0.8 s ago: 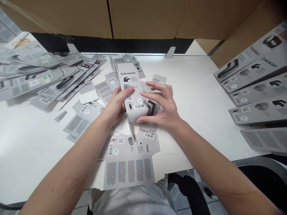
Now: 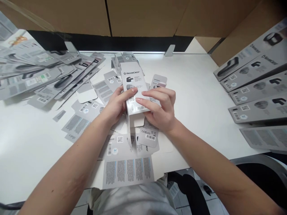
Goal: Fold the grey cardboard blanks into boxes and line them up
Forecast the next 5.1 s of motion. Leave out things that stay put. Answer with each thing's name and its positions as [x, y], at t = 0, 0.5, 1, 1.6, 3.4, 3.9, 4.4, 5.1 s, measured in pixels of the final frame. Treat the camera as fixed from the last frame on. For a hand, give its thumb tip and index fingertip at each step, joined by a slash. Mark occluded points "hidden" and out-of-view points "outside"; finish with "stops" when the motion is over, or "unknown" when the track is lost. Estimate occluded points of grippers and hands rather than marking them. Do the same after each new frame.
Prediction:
grey SilverCrest cardboard box: [135, 93] [123, 89] [130, 89] [131, 91] [115, 80] [118, 79] [120, 79] [122, 77]
left hand: [141, 89]/[135, 86] [122, 78]/[128, 82] [131, 84]/[131, 85] [134, 87]/[130, 84] [112, 74]/[121, 79] [113, 77]/[121, 83] unknown
right hand: [138, 105]/[132, 99] [137, 125]/[142, 83] [132, 115]/[139, 82] [134, 109]/[136, 82] [126, 131]/[127, 124] [124, 128]/[124, 124] [124, 122]/[126, 121] [124, 132]/[132, 122]

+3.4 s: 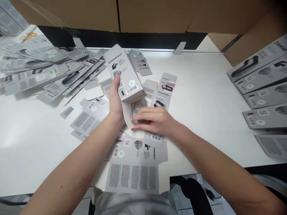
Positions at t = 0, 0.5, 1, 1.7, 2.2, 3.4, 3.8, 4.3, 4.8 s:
grey SilverCrest cardboard box: [123, 76] [126, 75] [128, 76] [130, 74] [121, 74] [125, 74] [133, 76] [134, 78] [137, 78]
right hand: [132, 130]/[133, 124] [130, 128]/[130, 123] [130, 121]/[132, 120] [130, 132]/[138, 121] [152, 100]/[159, 92] [160, 96]/[157, 89] [159, 96]/[161, 91] [156, 97]/[161, 88] [153, 105]/[156, 91]

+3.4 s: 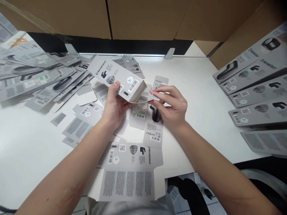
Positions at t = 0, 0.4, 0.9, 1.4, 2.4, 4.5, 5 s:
grey SilverCrest cardboard box: [117, 79] [125, 81] [127, 82] [129, 83] [132, 85] [123, 80] [139, 85]
left hand: [119, 77]/[126, 82] [129, 81]/[131, 86] [130, 82]/[133, 87] [136, 85]/[135, 86] [140, 90]/[137, 89] unknown
right hand: [152, 100]/[148, 93] [150, 100]/[153, 95] [148, 101]/[152, 92] [145, 108]/[148, 95] [145, 109]/[149, 97] [138, 112]/[148, 87] [137, 117]/[151, 86]

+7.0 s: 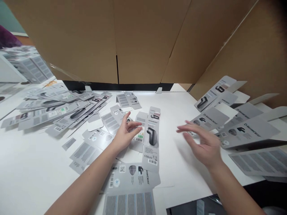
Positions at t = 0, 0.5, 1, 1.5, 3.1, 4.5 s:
grey SilverCrest cardboard box: [148, 136] [148, 136] [148, 136] [148, 136] [149, 135] [137, 122]
left hand: [142, 127]/[130, 112] [142, 126]/[133, 114] [142, 126]/[135, 115] [135, 121]/[128, 114] [140, 133]/[138, 123] [133, 120]/[134, 116]
right hand: [184, 133]/[181, 126] [194, 118]/[203, 116] [190, 119]/[196, 116] [138, 152]/[135, 131] unknown

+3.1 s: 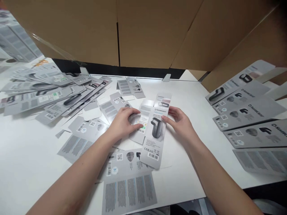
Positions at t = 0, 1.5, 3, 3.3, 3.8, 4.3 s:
grey SilverCrest cardboard box: [152, 128] [139, 114] [134, 124] [133, 123] [137, 117] [131, 108]
left hand: [142, 125]/[140, 114] [135, 111]/[137, 106] [118, 120]/[150, 118] [132, 127]/[150, 115] [146, 126]/[146, 110] [140, 107]/[135, 111]

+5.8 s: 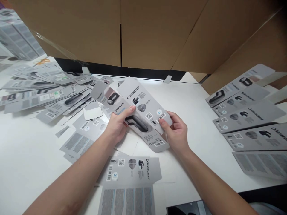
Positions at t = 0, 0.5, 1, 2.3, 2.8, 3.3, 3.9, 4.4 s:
grey SilverCrest cardboard box: [138, 113] [139, 113] [135, 108] [141, 106] [135, 104] [124, 107] [132, 111] [137, 114]
left hand: [136, 104]/[134, 99] [140, 107]/[137, 103] [137, 105]/[131, 99] [142, 107]/[144, 104] [141, 106]/[141, 104] [125, 98]/[131, 100] [134, 104]/[140, 112] [140, 109]/[147, 113]
right hand: [159, 118]/[159, 114] [152, 122]/[155, 119] [153, 122]/[156, 117] unknown

